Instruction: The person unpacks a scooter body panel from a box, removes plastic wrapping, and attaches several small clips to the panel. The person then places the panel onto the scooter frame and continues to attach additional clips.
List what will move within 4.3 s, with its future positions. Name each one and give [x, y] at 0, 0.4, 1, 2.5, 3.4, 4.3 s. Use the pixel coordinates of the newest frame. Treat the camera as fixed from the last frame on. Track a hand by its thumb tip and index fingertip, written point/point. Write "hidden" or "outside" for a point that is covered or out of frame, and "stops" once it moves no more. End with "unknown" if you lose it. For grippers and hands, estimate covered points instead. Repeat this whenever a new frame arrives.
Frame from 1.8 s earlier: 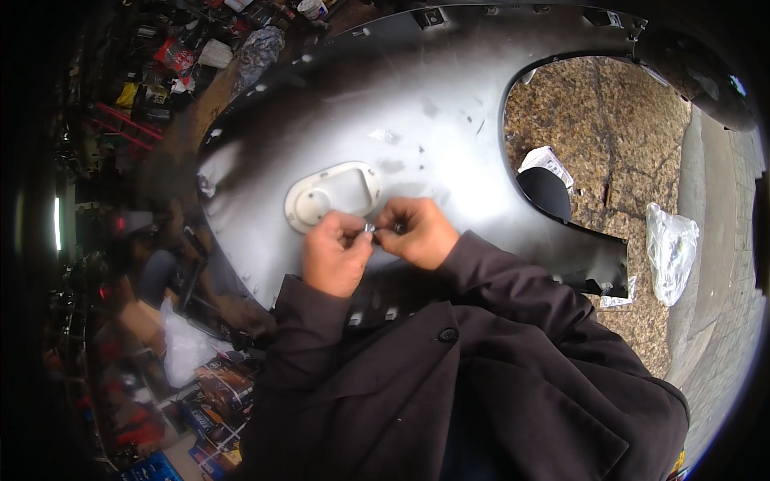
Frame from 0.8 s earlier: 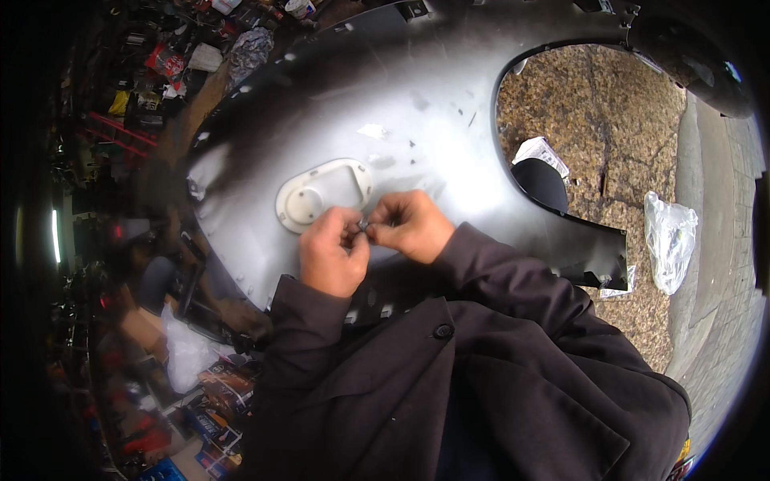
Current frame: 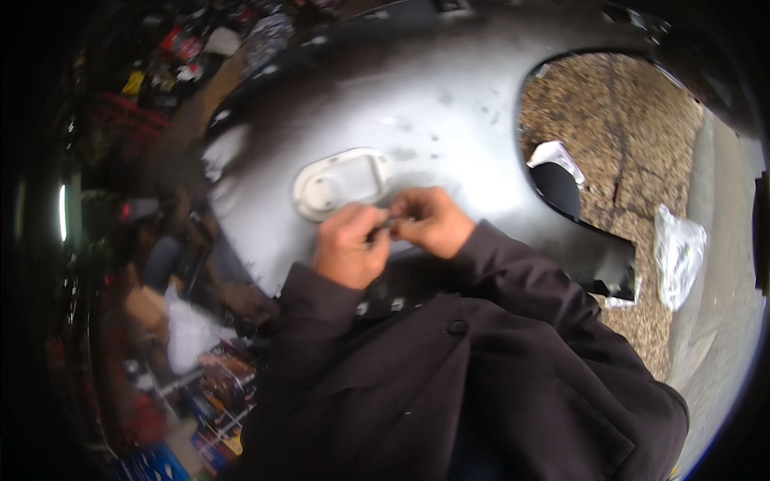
black scooter body panel with silver inner side: [415, 154] [415, 154] [415, 154] [413, 140] [418, 146] [430, 144]
small metal clip: [390, 221] [393, 220] [386, 232] [302, 271] [293, 275] [292, 269]
left hand: [377, 226]/[381, 218] [386, 232]/[386, 224] [184, 270]/[191, 259] [276, 227]/[270, 250] [270, 222]/[269, 243] [274, 215]/[275, 233]
right hand: [395, 228]/[394, 223] [399, 233]/[399, 227] [387, 236]/[394, 239] [306, 267]/[313, 265] [294, 269]/[312, 275] [288, 272]/[304, 270]

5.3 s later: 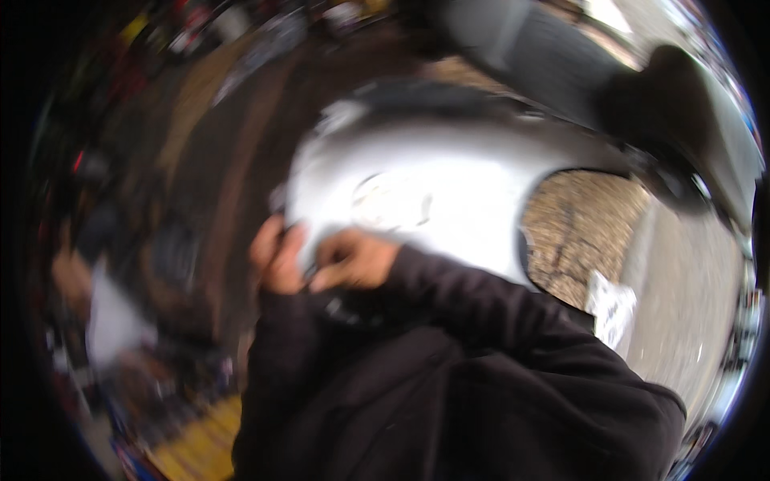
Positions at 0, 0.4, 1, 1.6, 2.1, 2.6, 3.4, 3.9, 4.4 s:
black scooter body panel with silver inner side: [451, 202] [433, 213] [455, 204] [455, 204] [455, 204] [461, 215] [474, 218] [481, 219] [483, 216]
small metal clip: hidden hidden [404, 211] [419, 209] [439, 202] [530, 150] [541, 129] [545, 126] [538, 124]
left hand: [297, 227]/[294, 233] [280, 245]/[271, 253] [404, 189]/[421, 192] [421, 210]/[429, 190] [468, 181]/[482, 155] [540, 129]/[540, 105] [547, 132]/[550, 111] stops
right hand: [316, 285]/[329, 276] [407, 221]/[399, 223] [453, 206]/[439, 212] [439, 222]/[441, 206] [452, 210]/[455, 210] [542, 161]/[538, 171] [559, 141]/[553, 151] [566, 134]/[558, 141] [556, 138]/[555, 143]

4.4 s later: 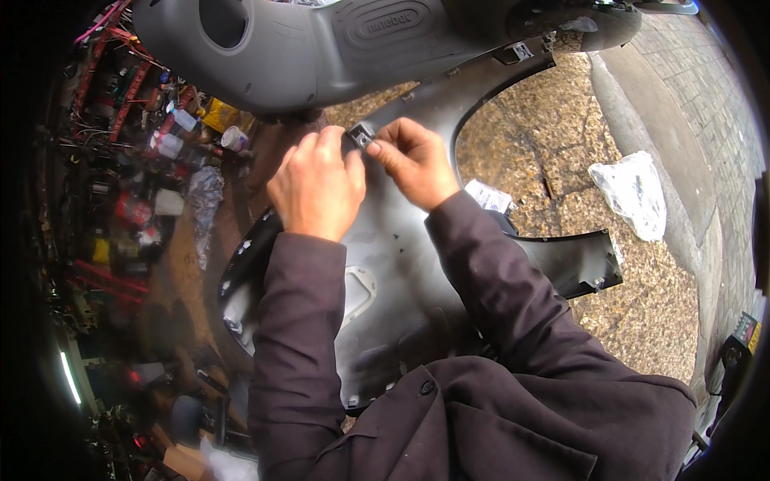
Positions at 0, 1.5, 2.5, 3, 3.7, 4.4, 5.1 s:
black scooter body panel with silver inner side: [392, 250] [403, 244] [403, 244] [409, 240] [405, 239] [406, 235] [414, 235]
small metal clip: hidden [414, 211] [474, 244] [499, 306] [499, 302] [499, 298] [492, 325]
left hand: [350, 155]/[338, 137] [406, 214]/[408, 205] [474, 251]/[470, 255] [504, 329]/[503, 298] [488, 335]/[476, 316] [489, 317]/[500, 293] [498, 311]/[492, 297]
right hand: [368, 146]/[376, 147] [435, 174]/[392, 189] [483, 250]/[483, 252] [515, 302]/[511, 299] [506, 309]/[494, 309] [535, 281]/[533, 278] [537, 214]/[510, 222]

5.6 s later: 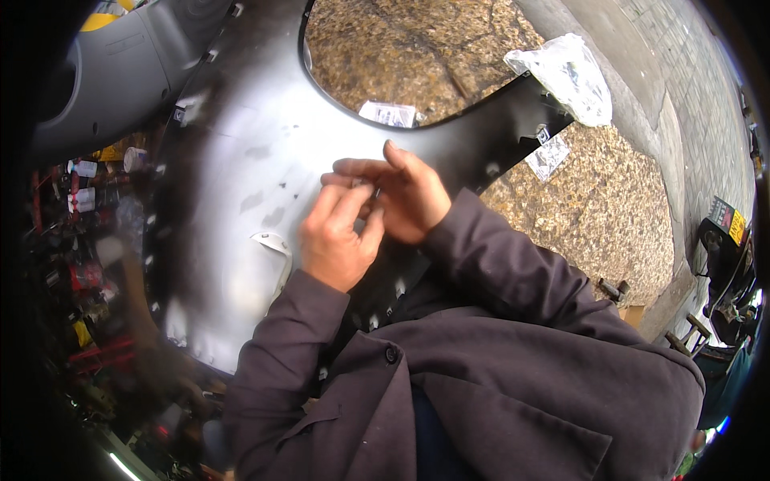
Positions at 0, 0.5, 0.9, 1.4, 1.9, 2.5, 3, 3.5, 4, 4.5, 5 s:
small metal clip: [371, 192] [348, 190] [346, 195] [344, 198] [347, 209] [342, 158] outside outside outside outside outside
left hand: [371, 207]/[369, 193] [345, 201]/[342, 197] [337, 199]/[340, 204] [334, 204]/[334, 212] [266, 178]/[269, 166] outside outside outside outside outside outside
right hand: [390, 139]/[335, 171] [358, 194]/[348, 188] [353, 206]/[353, 197] [349, 200]/[352, 198] [345, 215]/[352, 211] [336, 161]/[334, 159] outside outside outside outside outside

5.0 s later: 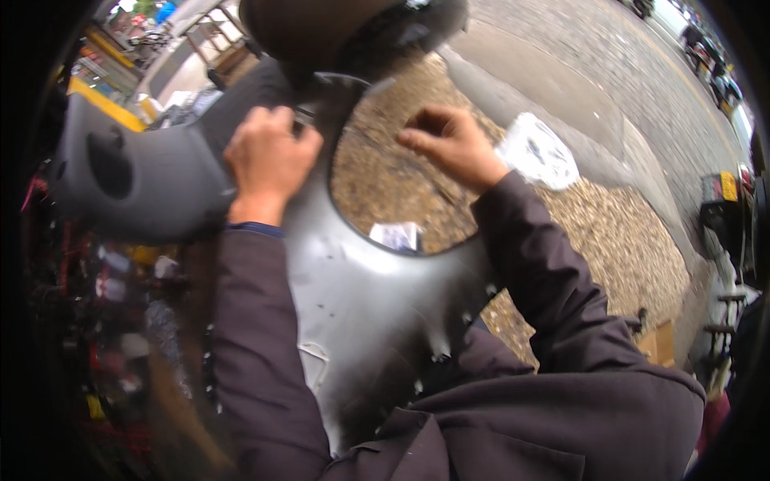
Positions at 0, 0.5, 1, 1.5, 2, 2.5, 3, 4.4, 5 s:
black scooter body panel with silver inner side: [337, 307] [340, 298] [337, 293] [339, 293] [344, 291] stops
small metal clip: hidden hidden [473, 242] [497, 240] [493, 236] [497, 239] [507, 240] [513, 249] [505, 246]
left hand: [306, 128]/[286, 128] [320, 157]/[312, 152] [470, 239]/[476, 231] [496, 239]/[502, 231] [494, 239]/[495, 233] [495, 238]/[498, 235] [502, 241]/[506, 236] [504, 244]/[507, 239] [505, 254]/[504, 232]
right hand: [403, 135]/[412, 132] [519, 205]/[517, 202] [518, 198]/[509, 203] [519, 198]/[509, 202] [524, 197]/[509, 186] [524, 197]/[509, 187] [523, 196]/[507, 184] [523, 201]/[506, 186] [517, 193]/[501, 186]

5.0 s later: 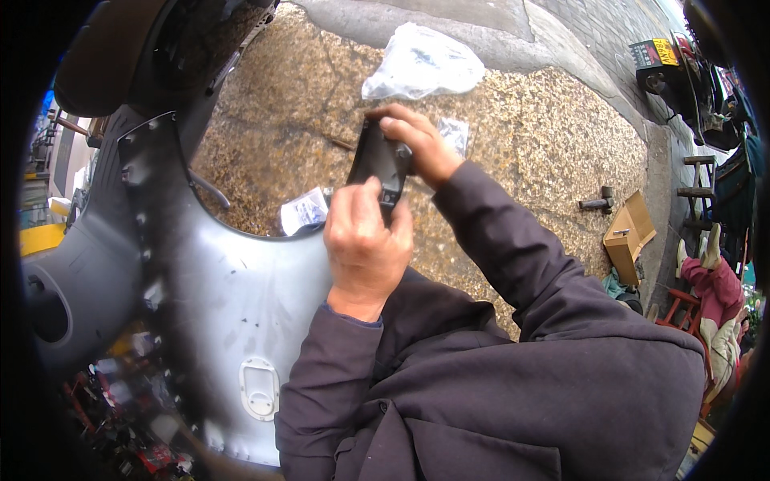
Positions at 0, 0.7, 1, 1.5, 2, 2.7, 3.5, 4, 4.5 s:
black scooter body panel with silver inner side: [255, 310] [248, 310] [246, 311] [232, 312] [227, 325] [241, 351] [258, 438] [249, 459] [194, 455]
small metal clip: [387, 197] [369, 198] [365, 195] [367, 194] [358, 195] [358, 195] hidden hidden hidden
left hand: [393, 204]/[377, 182] [386, 205]/[365, 186] [379, 201]/[358, 194] [376, 200]/[352, 192] [160, 328]/[142, 326] [236, 457]/[225, 445] outside outside outside
right hand: [383, 123]/[367, 121] [370, 124]/[356, 119] [368, 125]/[355, 121] [368, 128]/[353, 122] [376, 131]/[359, 127] [363, 123]/[348, 125] [272, 219]/[279, 227] [321, 432]/[284, 438] [218, 423]/[217, 389]

